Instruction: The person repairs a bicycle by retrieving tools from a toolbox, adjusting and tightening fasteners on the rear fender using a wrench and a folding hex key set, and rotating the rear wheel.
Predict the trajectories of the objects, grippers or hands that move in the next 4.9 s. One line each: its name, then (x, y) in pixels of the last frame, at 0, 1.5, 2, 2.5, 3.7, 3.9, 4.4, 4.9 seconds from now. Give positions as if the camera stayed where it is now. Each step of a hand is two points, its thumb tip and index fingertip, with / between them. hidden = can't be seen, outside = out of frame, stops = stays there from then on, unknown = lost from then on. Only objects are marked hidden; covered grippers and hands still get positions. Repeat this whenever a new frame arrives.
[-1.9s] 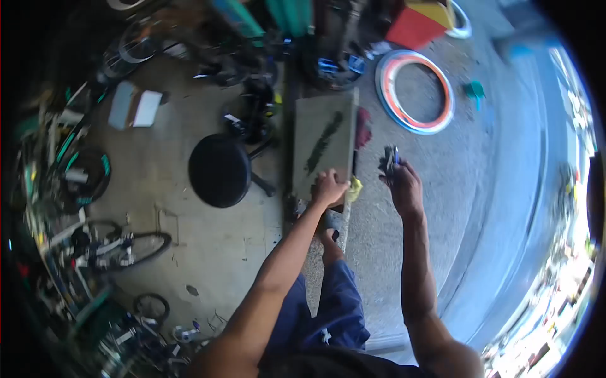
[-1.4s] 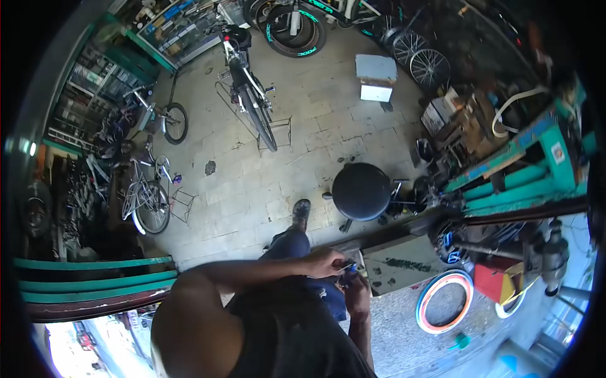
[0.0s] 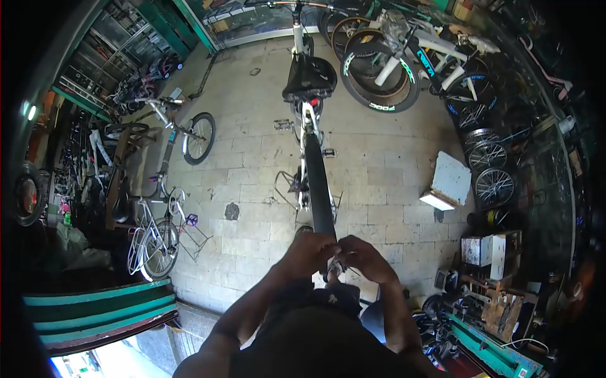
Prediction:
blue folding hex key set: (336, 259) (325, 138) (325, 141) (325, 145) (337, 131) (329, 138) stops
white bicycle with black saddle and fender: (307, 113) (314, 129) (310, 124) (299, 112) (301, 115) (303, 117) stops
left hand: (335, 251)/(331, 250) (317, 132)/(319, 137) (319, 139)/(320, 140) (317, 152)/(322, 147) (319, 124)/(320, 124) (320, 132)/(321, 131) stops
right hand: (344, 256)/(338, 252) (326, 137)/(328, 140) (331, 135)/(332, 141) (335, 127)/(332, 135) (334, 131)/(336, 132) (328, 139)/(332, 139) (327, 136)/(331, 143) (321, 132)/(329, 140)

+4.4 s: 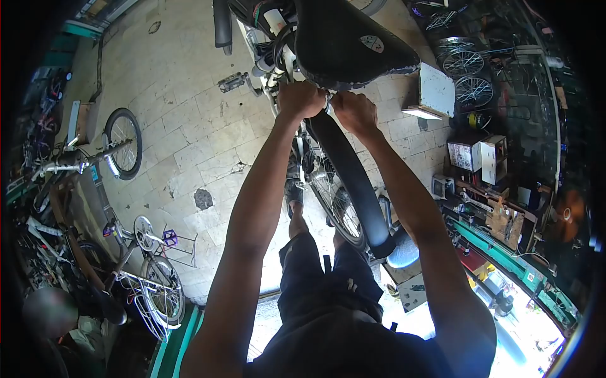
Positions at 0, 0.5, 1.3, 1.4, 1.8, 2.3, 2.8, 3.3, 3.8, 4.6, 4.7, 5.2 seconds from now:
left hand: (325, 87)/(313, 91) (321, 90)/(313, 91) (321, 97)/(317, 95) (321, 98)/(316, 96) (322, 96)/(316, 93) (320, 91)/(314, 95) (319, 91)/(314, 96) (297, 109)/(294, 102) (299, 98)/(300, 97) (296, 94)/(297, 99) (298, 93)/(298, 98) (291, 92)/(288, 95)
right hand: (337, 98)/(341, 104) (326, 93)/(336, 100) (333, 118)/(336, 107) (334, 118)/(339, 109) (337, 99)/(338, 97) (340, 112)/(339, 116) (338, 107)/(339, 107) (334, 104)/(336, 104) (337, 108)/(343, 108) (294, 110)/(330, 89) (293, 108)/(330, 88) (295, 104)/(332, 91)

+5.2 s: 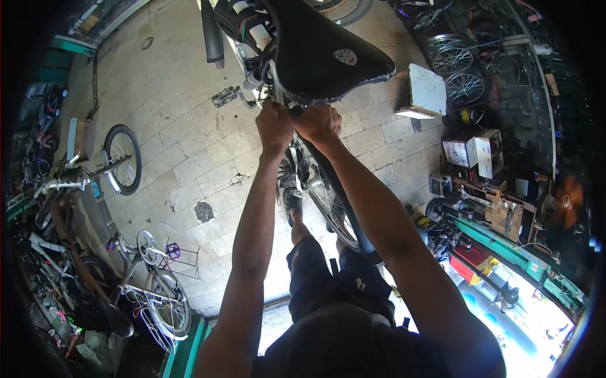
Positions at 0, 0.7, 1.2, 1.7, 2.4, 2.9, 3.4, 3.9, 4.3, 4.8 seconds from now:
blue folding hex key set: hidden (319, 107) (357, 136) (385, 160) (363, 207) (361, 192) stops
white bicycle with black saddle and fender: (273, 83) (276, 87) (276, 85) (283, 102) stops
bicycle rear wheel: (322, 192) (322, 192) (322, 192) (322, 192) (322, 192) (322, 192) (320, 184) (316, 184) stops
left hand: (282, 104)/(279, 107) (282, 101)/(285, 103) (295, 112)/(284, 103) (279, 151)/(276, 148) (301, 191)/(300, 193) (299, 191)/(296, 192) (293, 199)/(297, 193) (297, 189)/(290, 181) (294, 174)/(291, 173) (292, 181)/(288, 177)
right hand: (286, 115)/(321, 100) (313, 108)/(312, 95) (313, 97)/(309, 93) (378, 166)/(382, 163) (365, 209)/(366, 203) (398, 217)/(395, 207) (324, 224)/(320, 211) (395, 231)/(394, 227) (347, 246)/(350, 235) (342, 254)/(345, 238)

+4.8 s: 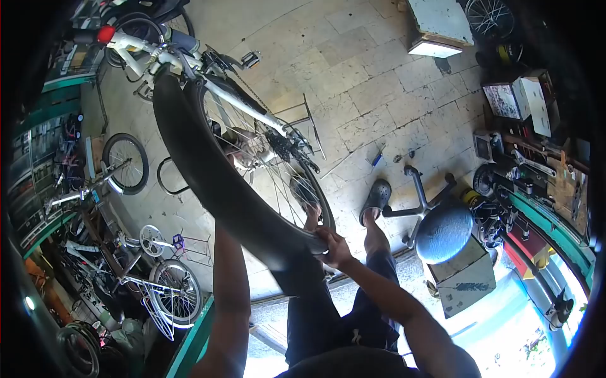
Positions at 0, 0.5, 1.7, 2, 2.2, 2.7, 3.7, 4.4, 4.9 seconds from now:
white bicycle with black saddle and fender: (180, 64) (180, 64) (180, 64) (180, 64) (180, 64) (180, 64) (147, 56) (134, 71) (121, 68)
bicycle rear wheel: (260, 156) (277, 158) (272, 167) (273, 161) (276, 161) (270, 163) (255, 162) (230, 177) (220, 170)
left hand: (217, 157)/(221, 152) (277, 215)/(244, 210) (300, 232)/(268, 229) (298, 216)/(263, 212) (304, 214)/(267, 213) (305, 221)/(270, 217) (310, 216)/(299, 204) (285, 228)/(275, 229) (282, 210)/(275, 223)
right hand: (314, 255)/(318, 230) (299, 160)/(294, 134) (312, 150)/(310, 138) (304, 156)/(304, 160) (307, 153)/(307, 160) (310, 156)/(311, 159) unknown

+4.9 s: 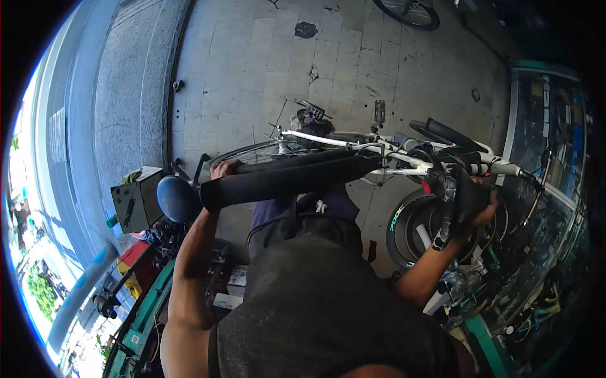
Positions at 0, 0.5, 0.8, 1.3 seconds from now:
bicycle rear wheel: (282, 158) (285, 165) (277, 167) (235, 172)
left hand: (246, 177)/(242, 165) (196, 173)/(185, 158) (227, 168)/(225, 168) (184, 174)/(188, 181)
right hand: (493, 191)/(480, 181) (483, 194)/(470, 184) (500, 198)/(483, 183) (493, 211)/(489, 191)

